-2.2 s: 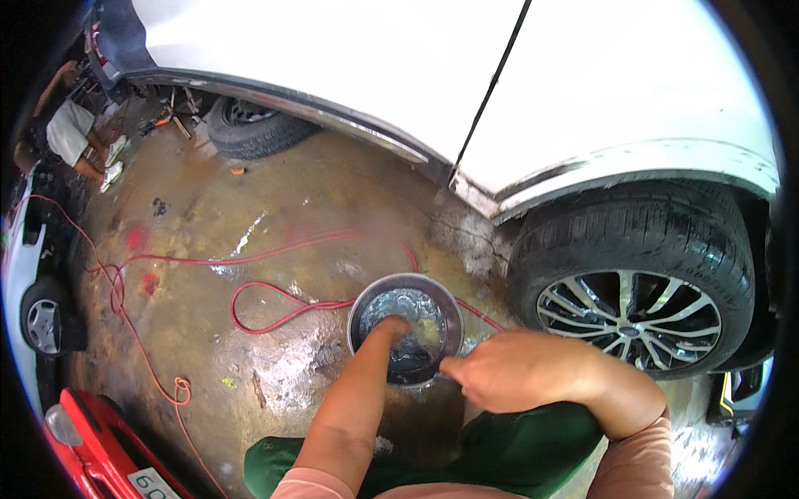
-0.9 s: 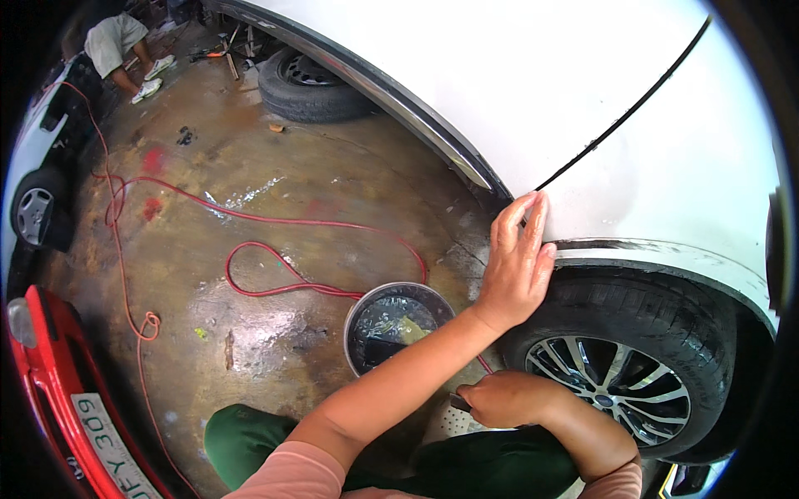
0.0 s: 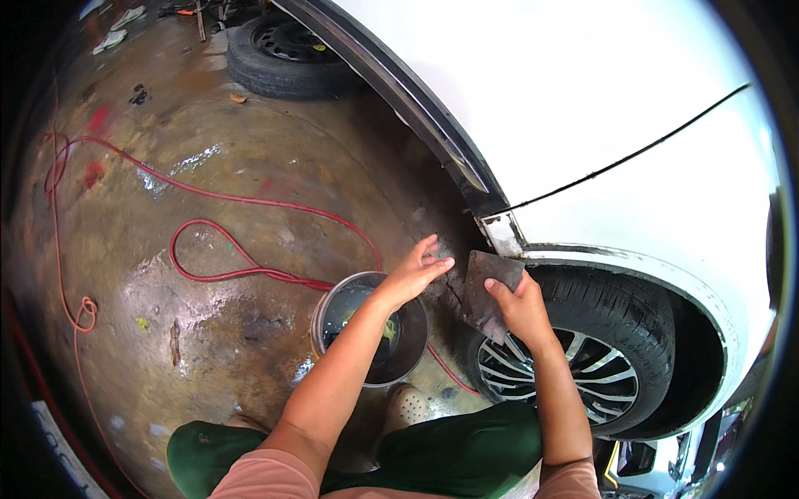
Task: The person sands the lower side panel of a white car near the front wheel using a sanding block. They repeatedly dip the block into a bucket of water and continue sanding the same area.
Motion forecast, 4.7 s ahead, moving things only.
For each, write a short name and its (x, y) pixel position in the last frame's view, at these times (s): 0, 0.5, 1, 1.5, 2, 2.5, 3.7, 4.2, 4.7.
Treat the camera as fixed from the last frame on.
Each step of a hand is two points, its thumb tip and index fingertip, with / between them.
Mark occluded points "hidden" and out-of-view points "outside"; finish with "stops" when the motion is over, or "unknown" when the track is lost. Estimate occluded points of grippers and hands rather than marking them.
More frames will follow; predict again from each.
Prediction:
dark folded sandpaper sheet: (489, 292) (475, 307) (517, 264) (513, 249) (505, 242) (498, 244) (495, 243) (504, 244) (505, 237)
left hand: (449, 260)/(435, 238) (450, 265)/(449, 240) (461, 234)/(454, 225) (501, 258)/(497, 228) (494, 259)/(495, 226) (491, 259)/(495, 228) (488, 260)/(491, 228) (489, 255)/(490, 229) (509, 267)/(497, 231)
right hand: (489, 282)/(488, 271) (474, 293)/(469, 280) (516, 262)/(521, 253) (508, 255)/(517, 238) (501, 253)/(510, 236) (495, 255)/(503, 237) (492, 256)/(499, 239) (500, 252)/(506, 238) (507, 246)/(510, 231)

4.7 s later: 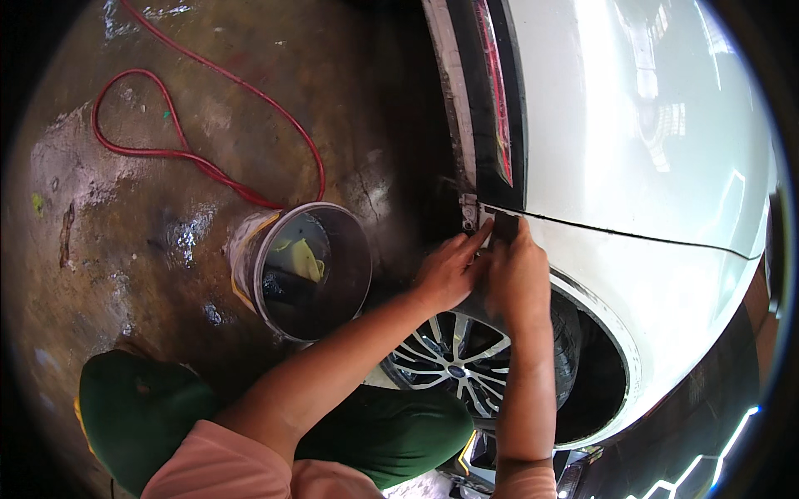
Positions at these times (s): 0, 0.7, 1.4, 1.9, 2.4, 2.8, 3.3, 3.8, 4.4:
dark folded sandpaper sheet: (503, 232) (542, 243) (534, 239) (540, 244) (526, 238) (535, 238) (505, 229) (485, 304) (522, 299)
left hand: (484, 257)/(487, 219) (492, 251)/(474, 229) (464, 250)/(457, 249) (460, 251)/(454, 251) (454, 240)/(447, 242) (450, 232)/(444, 235) (435, 230)/(433, 233) (477, 207)/(465, 197) (427, 271)/(422, 247)
right hand: (503, 242)/(509, 229) (518, 204)/(517, 202) (510, 194)/(499, 187) (509, 195)/(493, 186) (499, 194)/(485, 188) (507, 193)/(490, 187) (479, 189)/(471, 179) (481, 322)/(493, 294) (511, 318)/(521, 298)

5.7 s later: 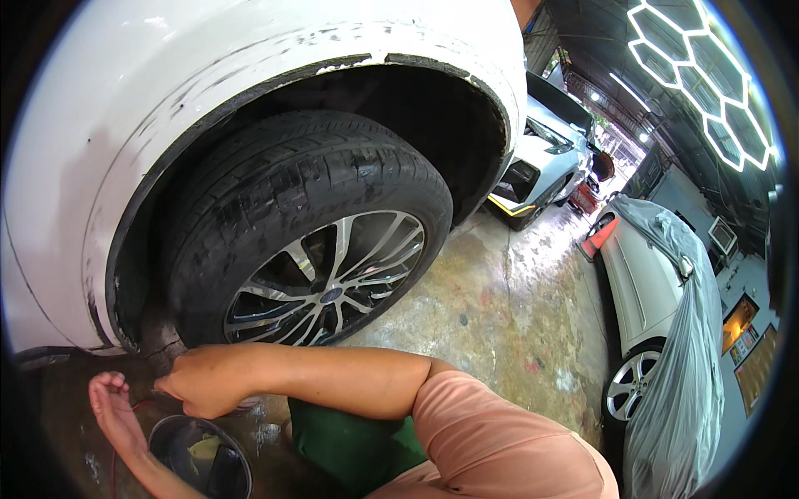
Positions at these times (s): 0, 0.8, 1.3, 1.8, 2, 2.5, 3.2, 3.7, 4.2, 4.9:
dark folded sandpaper sheet: (159, 392) (216, 426) (172, 399) (137, 352) (156, 341) (155, 359) (150, 347) (126, 335) (133, 334) (126, 333)
left hand: (96, 382)/(108, 384) (121, 351)/(124, 352) (129, 354)/(139, 353) (134, 347)/(138, 342) (149, 341)/(157, 346) (136, 359)/(143, 355) (139, 346)/(150, 344) (133, 328)/(81, 346) (136, 331)/(82, 344) (119, 356)/(77, 346)
right hand: (189, 408)/(178, 392) (217, 431)/(208, 412) (164, 399)/(158, 381) (138, 358)/(136, 343) (147, 352)/(143, 337) (142, 358)/(145, 340) (144, 368)/(142, 343) (132, 346)/(130, 332) (143, 345)/(133, 331) (134, 339)/(128, 328)

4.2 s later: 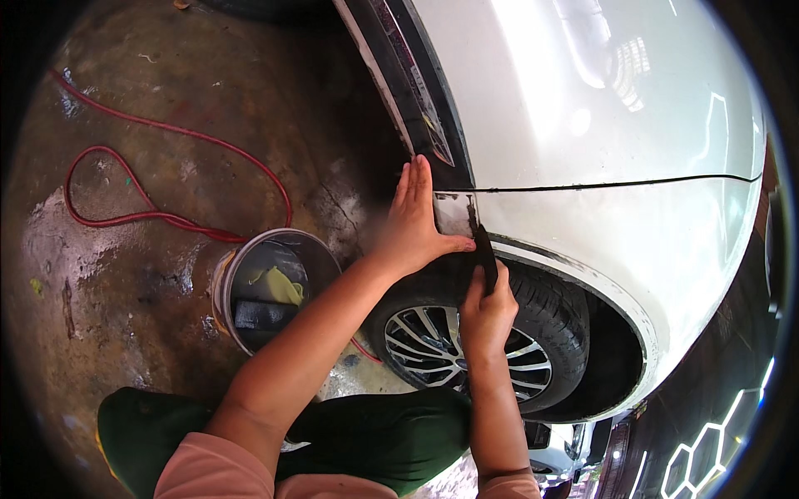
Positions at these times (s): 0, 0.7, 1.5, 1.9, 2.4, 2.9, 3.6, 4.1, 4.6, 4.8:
dark folded sandpaper sheet: (484, 257) (476, 245) (475, 240) (471, 234) (473, 244) (449, 241) (466, 255) (464, 264) (460, 266) (481, 263)
left hand: (467, 247)/(418, 157) (430, 220)/(416, 150) (432, 219)/(419, 154) (438, 217)/(414, 153) (433, 223)/(415, 156) (414, 230)/(418, 186) (366, 202)/(370, 179) (381, 213)/(377, 188) (412, 165)/(414, 170) (419, 193)/(401, 167)
right hand: (478, 270)/(487, 257) (476, 255)/(482, 247) (474, 256)/(481, 242) (473, 245)/(480, 237) (466, 256)/(472, 249) (443, 262)/(459, 244) (457, 278)/(471, 259) (450, 301)/(451, 262) (454, 279)/(464, 257) (477, 278)/(485, 257)

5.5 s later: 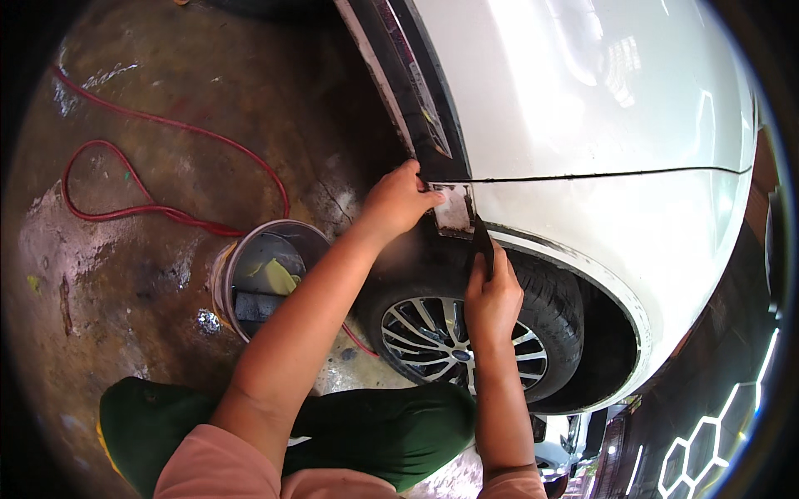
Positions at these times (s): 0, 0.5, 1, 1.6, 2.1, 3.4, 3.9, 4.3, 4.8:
dark folded sandpaper sheet: (482, 246) (481, 234) (484, 235) (484, 238) (483, 225) (481, 216) (479, 231) (478, 215) (481, 227)
right hand: (483, 256)/(489, 238) (482, 252)/(487, 230) (483, 249)/(491, 235) (485, 251)/(488, 233) (484, 241)/(489, 225) (482, 228)/(487, 214) (476, 239)/(484, 235) (477, 228)/(483, 211) (477, 238)/(485, 225)

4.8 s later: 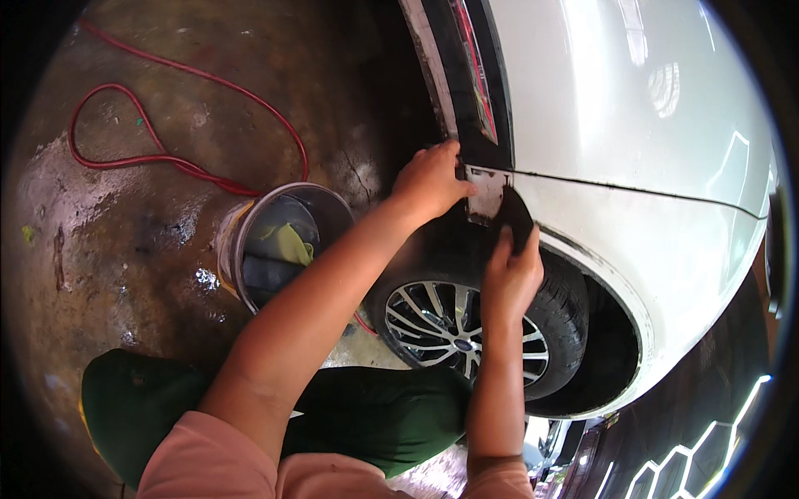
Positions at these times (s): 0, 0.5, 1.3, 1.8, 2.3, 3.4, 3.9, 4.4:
dark folded sandpaper sheet: (512, 220) (514, 227) (486, 241) (430, 269) (431, 268) (418, 290) (420, 291) (434, 264)
left hand: (469, 187)/(453, 152) (444, 155)/(439, 134) (461, 216)/(463, 177) (416, 151)/(413, 141) (474, 181)/(475, 165) (447, 149)/(435, 157) (368, 138)/(358, 111) (410, 185)/(406, 151)
right hand: (507, 230)/(516, 218) (506, 236)/(515, 225) (487, 237)/(485, 221) (434, 281)/(430, 256) (435, 283)/(444, 262) (423, 303)/(427, 283) (422, 301)/(431, 283) (436, 278)/(450, 262)

